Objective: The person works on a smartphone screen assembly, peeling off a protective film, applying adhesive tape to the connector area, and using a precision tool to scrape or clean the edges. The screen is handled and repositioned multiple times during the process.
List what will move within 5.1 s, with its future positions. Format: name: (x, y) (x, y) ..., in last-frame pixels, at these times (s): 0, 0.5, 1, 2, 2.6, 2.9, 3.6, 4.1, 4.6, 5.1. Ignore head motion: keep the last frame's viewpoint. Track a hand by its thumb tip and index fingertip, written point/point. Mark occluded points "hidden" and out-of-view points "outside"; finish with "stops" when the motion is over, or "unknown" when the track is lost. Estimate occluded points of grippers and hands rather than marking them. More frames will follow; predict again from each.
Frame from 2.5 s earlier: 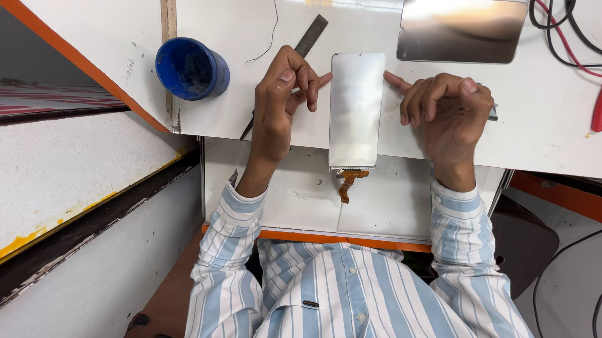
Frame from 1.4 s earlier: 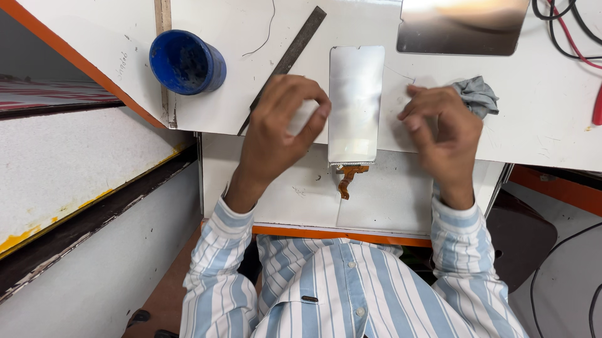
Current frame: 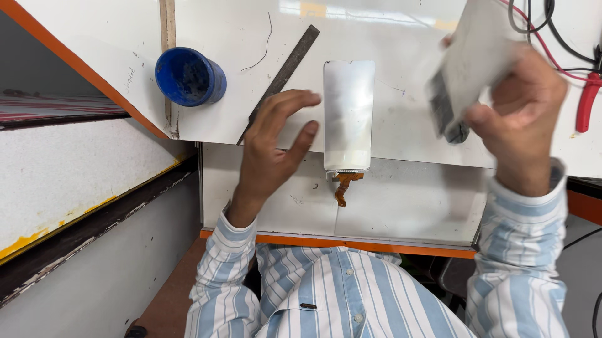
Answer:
silver metal screen backplate: (473, 61) (366, 86) (350, 98) (352, 107) (355, 103) (348, 108) stops
left hand: (319, 124)/(315, 99) (342, 108)/(338, 81) (331, 118)/(320, 80) (332, 136)/(321, 102) (342, 183)/(330, 132) (337, 181)/(327, 133) (336, 178)/(325, 135) (336, 177)/(325, 136) (334, 178)/(325, 137) (319, 169)/(313, 149)
right hand: (430, 116)/(438, 54) (418, 97)/(395, 83) (372, 139)/(372, 114) (369, 176)/(377, 129) (369, 173)/(378, 130) (367, 173)/(372, 137) (366, 173)/(368, 140) (367, 174)/(369, 141) (366, 174)/(367, 141) (375, 173)/(386, 149)

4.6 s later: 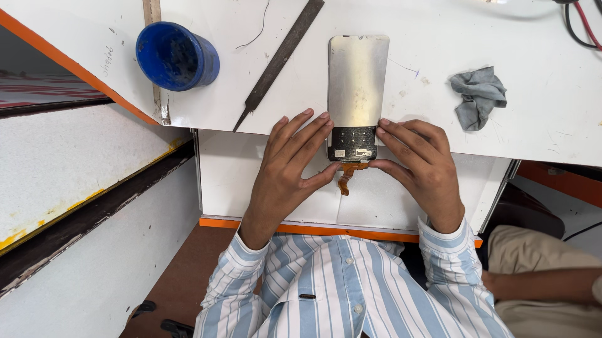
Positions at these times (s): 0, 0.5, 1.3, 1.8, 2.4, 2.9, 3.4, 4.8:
smartphone screen with flex cable: (355, 105) (355, 105) (356, 108) (365, 138) (361, 185) (364, 189) (369, 191) (361, 153)
silver metal screen backplate: (357, 99) (357, 99) (356, 105) (365, 136) (361, 185) (364, 189) (369, 192) (362, 154)
left hand: (338, 171)/(331, 127) (324, 163)/(317, 141) (336, 158)/(338, 156) (340, 192)/(334, 180) (336, 161)/(398, 123) (363, 166)/(406, 146) (379, 177)/(409, 158) (351, 124)/(380, 95)
right hand: (373, 167)/(377, 132) (383, 167)/(396, 142) (390, 155)/(366, 156) (377, 159)/(368, 160) (377, 198)/(370, 197) (377, 200)/(371, 197) (379, 200)/(374, 197) (374, 187)/(366, 186)

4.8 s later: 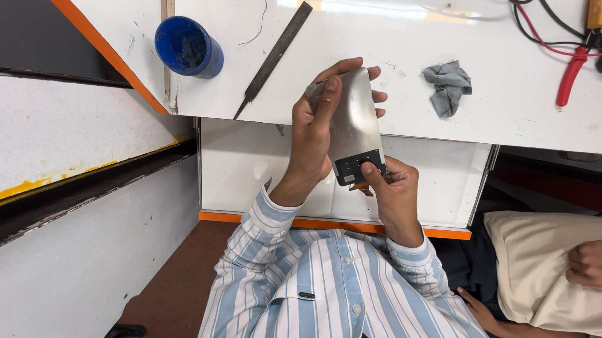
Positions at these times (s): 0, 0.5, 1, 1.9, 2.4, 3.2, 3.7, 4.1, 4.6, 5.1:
smartphone screen with flex cable: (351, 130) (353, 114) (348, 101) (337, 93) (339, 92) (341, 91) (345, 91) (339, 89) (358, 95) (324, 88)
silver metal screen backplate: (351, 128) (353, 112) (347, 99) (337, 91) (339, 90) (340, 89) (344, 89) (339, 87) (356, 95) hidden
left hand: (335, 83)/(361, 63) (363, 107)/(349, 75) (344, 86)/(342, 74) (330, 80)/(326, 65) (334, 80)/(323, 61) (337, 82)/(321, 60) (341, 81)/(327, 61) (336, 80)/(323, 58) (350, 85)/(325, 40) (305, 62)/(308, 35)
right hand: (366, 166)/(359, 170) (367, 156)/(368, 148) (367, 147)/(367, 148) (375, 154)/(381, 151) (381, 154)/(386, 154) (384, 152)/(389, 151) (388, 154)/(392, 149) (385, 150)/(396, 140) (385, 155)/(392, 159) (353, 142)/(353, 141)

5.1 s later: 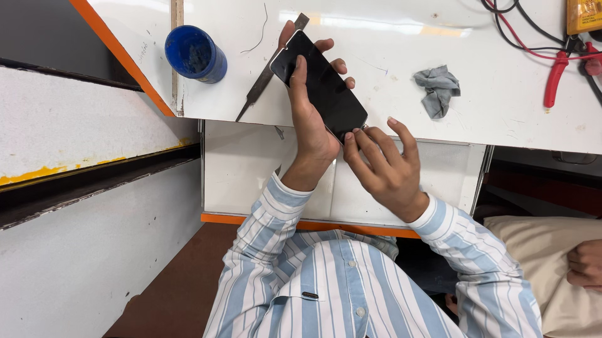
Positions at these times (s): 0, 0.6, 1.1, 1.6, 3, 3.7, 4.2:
smartphone screen with flex cable: (320, 86) (353, 106) (355, 105) (354, 114) (356, 136) (351, 87) (356, 74)
left hand: (301, 62)/(304, 38) (350, 77)/(376, 40) (360, 65)/(368, 44) (360, 75)/(374, 54) (322, 79)/(361, 96) (333, 40)/(356, 14) (342, 57)/(383, 43)
right hand: (350, 138)/(349, 137) (363, 137)/(358, 137) (361, 137)/(357, 137) (360, 143)/(356, 142) (363, 159)/(360, 163) (386, 128)/(370, 138) (383, 118)/(369, 121)

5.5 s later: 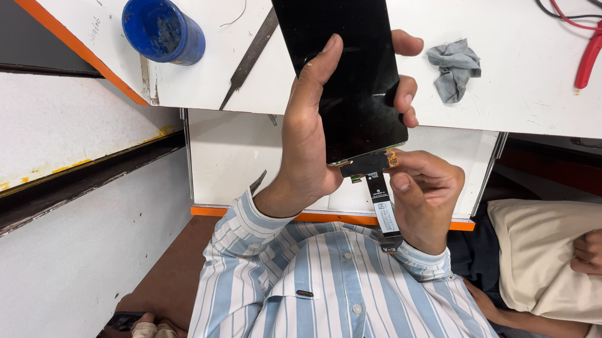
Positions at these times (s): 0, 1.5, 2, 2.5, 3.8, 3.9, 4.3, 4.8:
smartphone screen with flex cable: (348, 66) (370, 70) (368, 77) (341, 65) (378, 68) (372, 68) (372, 69) (356, 64)
left hand: (329, 47)/(405, 64) (363, 77)/(405, 82) (375, 106)/(407, 100) (326, 55)/(390, 68) (378, 109)/(429, 106) (368, 99)/(425, 100) (358, 70)/(434, 88) (339, 54)/(404, 65)
right hand: (398, 178)/(390, 161) (366, 144)/(378, 143) (370, 144)/(378, 143) (369, 168)/(380, 170) (365, 187)/(366, 170) (368, 189)/(366, 174) (368, 189)/(368, 174) (361, 167)/(363, 155)

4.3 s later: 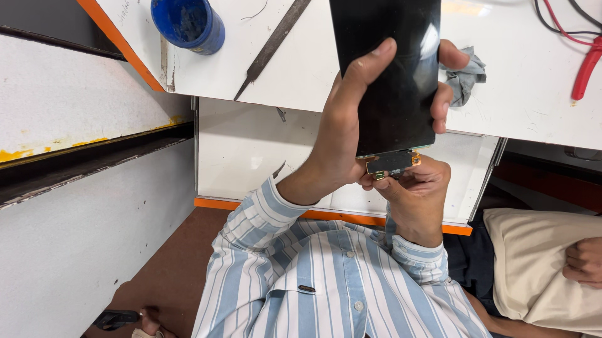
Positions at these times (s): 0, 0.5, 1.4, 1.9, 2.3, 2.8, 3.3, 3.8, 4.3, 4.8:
smartphone screen with flex cable: (388, 61) (371, 58) (392, 50) (388, 52) (387, 44) (383, 44) (382, 46) (389, 44) stops
left hand: (382, 54)/(450, 78) (359, 44)/(418, 59) (396, 41)/(398, 20) (392, 39)/outside (371, 87)/(378, 63) (370, 85)/(376, 59) (360, 123)/(364, 102) (355, 123)/(363, 122) (354, 125)/(362, 122) (352, 130)/(355, 113)
right hand: (376, 181)/(376, 168) (369, 160)/(371, 150) (417, 113)/(423, 107) (405, 69)/(429, 52) (406, 59)/(415, 51) (392, 75)/(396, 62) (383, 92)/(389, 78) (384, 90)/(392, 75) (387, 93)/(394, 77) (404, 86)/(403, 81)

